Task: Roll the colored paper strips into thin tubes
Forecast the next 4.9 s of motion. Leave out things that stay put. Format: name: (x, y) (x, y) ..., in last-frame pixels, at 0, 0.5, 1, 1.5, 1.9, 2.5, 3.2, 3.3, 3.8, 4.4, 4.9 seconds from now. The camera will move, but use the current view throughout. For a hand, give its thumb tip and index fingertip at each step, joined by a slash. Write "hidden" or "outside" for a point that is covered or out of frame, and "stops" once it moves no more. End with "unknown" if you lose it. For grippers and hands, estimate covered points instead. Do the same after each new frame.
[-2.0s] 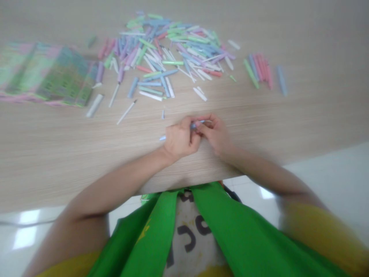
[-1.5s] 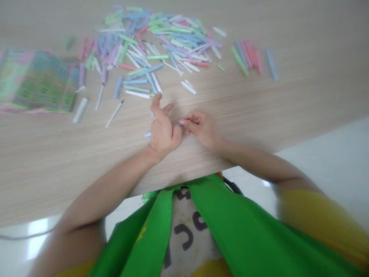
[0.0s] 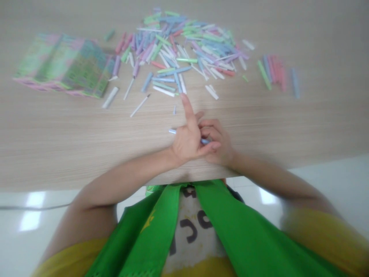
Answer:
light blue pointed tube: (191, 137) (193, 135) (195, 141) (207, 121) (213, 120) (211, 124) (213, 125) (215, 121) (208, 127) (209, 124) (216, 122)
left hand: (221, 142)/(191, 97) (218, 144)/(197, 100) (219, 137)/(193, 99) (194, 120)/(189, 129) (206, 121)/(198, 119) (207, 124)/(207, 122) (208, 121)/(207, 136) (211, 131)/(206, 137) (206, 121)/(210, 137) (206, 118)/(210, 135) (216, 132)/(208, 132)
right hand: (198, 142)/(197, 138) (198, 137)/(201, 138) (196, 145)/(195, 142) (212, 110)/(214, 126) (215, 106)/(218, 125) (215, 112)/(224, 128) (214, 113)/(222, 128) (215, 112)/(224, 128) (212, 113)/(224, 126) (215, 110)/(226, 124) (219, 108)/(228, 122)

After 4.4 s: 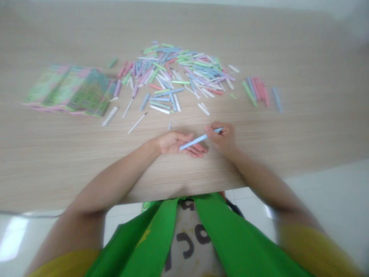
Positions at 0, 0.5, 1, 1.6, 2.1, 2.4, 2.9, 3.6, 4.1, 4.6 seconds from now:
light blue pointed tube: (201, 139) (207, 137) (203, 132) (207, 131) (203, 131) (203, 132) (207, 132) (202, 136) (198, 138) (208, 131)
left hand: (197, 135)/(202, 150) (207, 147)/(201, 146) (196, 136)/(193, 133) (197, 136)/(195, 133) (195, 135)/(195, 137) (197, 135)/(197, 139) (201, 135)/(200, 140) (203, 138)/(199, 147) (202, 134)/(203, 142) (203, 140)/(200, 143)
right hand: (205, 127)/(216, 139) (209, 125)/(218, 137) (217, 116)/(216, 135) (226, 109)/(216, 120) (210, 123)/(207, 125) (206, 126)/(202, 128) (218, 120)/(211, 126) (212, 121)/(200, 134) (219, 119)/(205, 127) (203, 127)/(200, 128)

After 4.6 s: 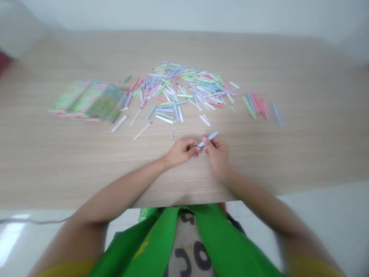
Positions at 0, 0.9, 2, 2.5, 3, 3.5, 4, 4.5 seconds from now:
light blue pointed tube: (206, 141) (292, 114) (299, 123) (287, 119) (278, 116) (271, 113) stops
light blue tube: (277, 114) (277, 114) (277, 114) (274, 113) (271, 113) (268, 112) stops
left hand: (201, 149)/(199, 152) (188, 141)/(192, 140) (188, 142)/(193, 142) (195, 145)/(196, 142) (184, 109)/(191, 111) (180, 130)/(168, 125) (178, 133)/(178, 134) (176, 135)/(179, 132)
right hand: (202, 137)/(200, 138) (291, 98)/(291, 112) unknown

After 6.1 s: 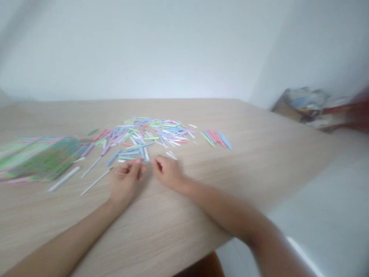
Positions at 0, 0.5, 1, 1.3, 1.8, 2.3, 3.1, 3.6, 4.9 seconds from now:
white tube: (146, 154) (146, 154) (146, 154) (146, 153) (157, 144) (149, 158) (135, 167) (110, 167) (141, 166)
left hand: (143, 159)/(145, 162) (105, 159)/(120, 168) (113, 160)/(118, 156) (122, 158)/(124, 153) (137, 166)/(144, 162) (140, 165)/(140, 150) (136, 160)/(145, 168) (113, 165)/(117, 162) (148, 168)/(149, 162)
right hand: (152, 161)/(156, 168) (156, 159)/(160, 165) (149, 152)/(155, 157) (148, 157)/(154, 155) (157, 151)/(159, 151) (158, 162)/(155, 166) (149, 174)/(145, 175) (145, 175)/(146, 168) (164, 152)/(162, 170)

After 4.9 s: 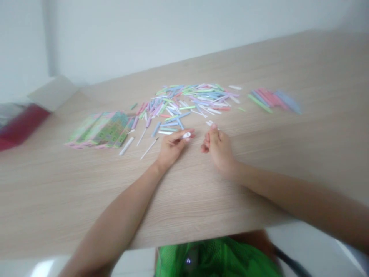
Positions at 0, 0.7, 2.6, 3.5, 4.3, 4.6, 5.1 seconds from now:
white tube: (186, 136) (181, 142) (203, 146) (188, 138) (228, 124) (223, 123) (217, 133)
left hand: (192, 139)/(192, 133) (187, 146)/(189, 147) (197, 152)/(200, 150) (200, 146)/(203, 147) (191, 147)/(197, 145) (194, 147)/(199, 147) (197, 146)/(198, 152)
right hand: (210, 120)/(208, 141) (211, 126)/(208, 155) (217, 124)/(210, 133) (193, 144)/(194, 133) (233, 115)/(224, 121) (226, 117)/(219, 112) (212, 133)/(206, 128)

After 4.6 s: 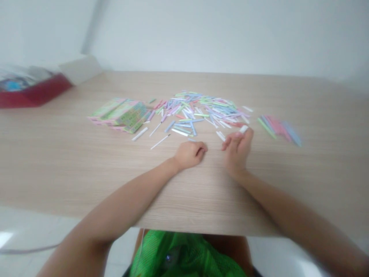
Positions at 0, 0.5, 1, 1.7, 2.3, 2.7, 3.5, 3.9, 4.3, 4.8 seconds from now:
white tube: (237, 135) (228, 142) hidden hidden hidden (222, 158) hidden hidden hidden (224, 150)
left hand: (203, 150)/(206, 151) (206, 150)/(204, 155) (206, 151)/(203, 155) (210, 130)/(208, 130) unknown
right hand: (241, 131)/(235, 125) (224, 141)/(220, 136) (218, 147)/(210, 150) (218, 146)/(222, 156) (217, 152)/(219, 161) (222, 150)/(220, 155) (215, 156)/(213, 158) (210, 159)/(209, 160) (208, 164)/(208, 166) (225, 142)/(220, 135)

